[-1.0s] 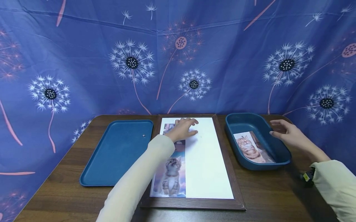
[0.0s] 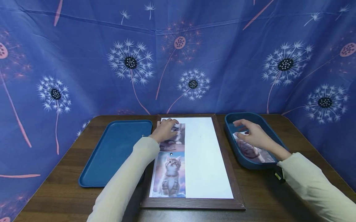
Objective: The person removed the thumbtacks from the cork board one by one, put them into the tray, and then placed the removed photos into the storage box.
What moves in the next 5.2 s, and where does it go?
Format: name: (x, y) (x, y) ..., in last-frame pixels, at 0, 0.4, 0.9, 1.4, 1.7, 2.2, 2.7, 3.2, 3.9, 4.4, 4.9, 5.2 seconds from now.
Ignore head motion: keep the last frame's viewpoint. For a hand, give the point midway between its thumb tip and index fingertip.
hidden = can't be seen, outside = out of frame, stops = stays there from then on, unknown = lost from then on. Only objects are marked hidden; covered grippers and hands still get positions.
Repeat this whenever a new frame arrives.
right hand: (240, 129) (225, 132) (209, 138) (196, 142) (191, 142) (186, 141) (183, 142) stops

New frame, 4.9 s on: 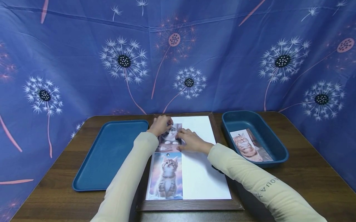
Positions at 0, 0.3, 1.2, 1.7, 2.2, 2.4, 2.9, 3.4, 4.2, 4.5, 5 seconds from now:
small thumbtack: hidden hidden hidden (171, 125) (168, 125) (166, 125) (158, 125) (150, 126) hidden hidden hidden
left hand: (175, 126) (175, 126) (175, 126) (175, 127) (172, 125) (170, 125) (162, 125) (152, 126) (146, 131) stops

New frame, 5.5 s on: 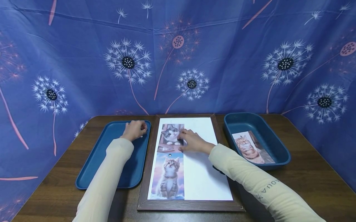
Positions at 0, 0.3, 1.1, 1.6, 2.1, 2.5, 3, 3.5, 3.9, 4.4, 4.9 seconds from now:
left hand: (148, 130) (152, 128) (164, 127) (169, 127) stops
right hand: (181, 145) (181, 145) (181, 145) (181, 145) (181, 145) (181, 145) (184, 141) (192, 137) (199, 134) (209, 130) (222, 128)

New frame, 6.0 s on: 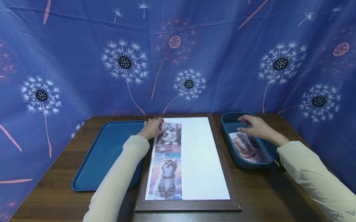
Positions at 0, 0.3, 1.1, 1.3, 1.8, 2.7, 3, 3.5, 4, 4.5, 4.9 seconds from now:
left hand: (167, 127) (167, 126) (166, 126) (166, 126) (166, 126) (166, 124) (166, 122) (166, 121) (166, 118) (170, 118) (176, 118)
right hand: (243, 125) (250, 125) (265, 123) (267, 124) (270, 126) stops

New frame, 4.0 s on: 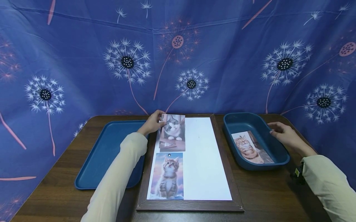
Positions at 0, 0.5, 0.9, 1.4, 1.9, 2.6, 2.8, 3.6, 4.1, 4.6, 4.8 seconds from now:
left hand: (168, 118) (173, 118) (178, 118) (187, 117) (197, 115) (210, 114) (215, 114) (227, 118) (230, 122) (232, 125) (234, 126)

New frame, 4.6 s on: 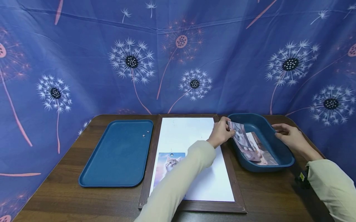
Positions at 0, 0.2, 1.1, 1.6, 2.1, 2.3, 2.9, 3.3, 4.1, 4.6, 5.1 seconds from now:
left hand: (237, 126) (239, 127) (243, 130) (244, 131) (239, 130) (234, 131) (219, 133) (209, 134) (193, 139) (187, 144) (182, 149)
right hand: (279, 130) (279, 130) (279, 130) (279, 130) (279, 130) (279, 130) (280, 129) (277, 128) (257, 129) (243, 132) (230, 138)

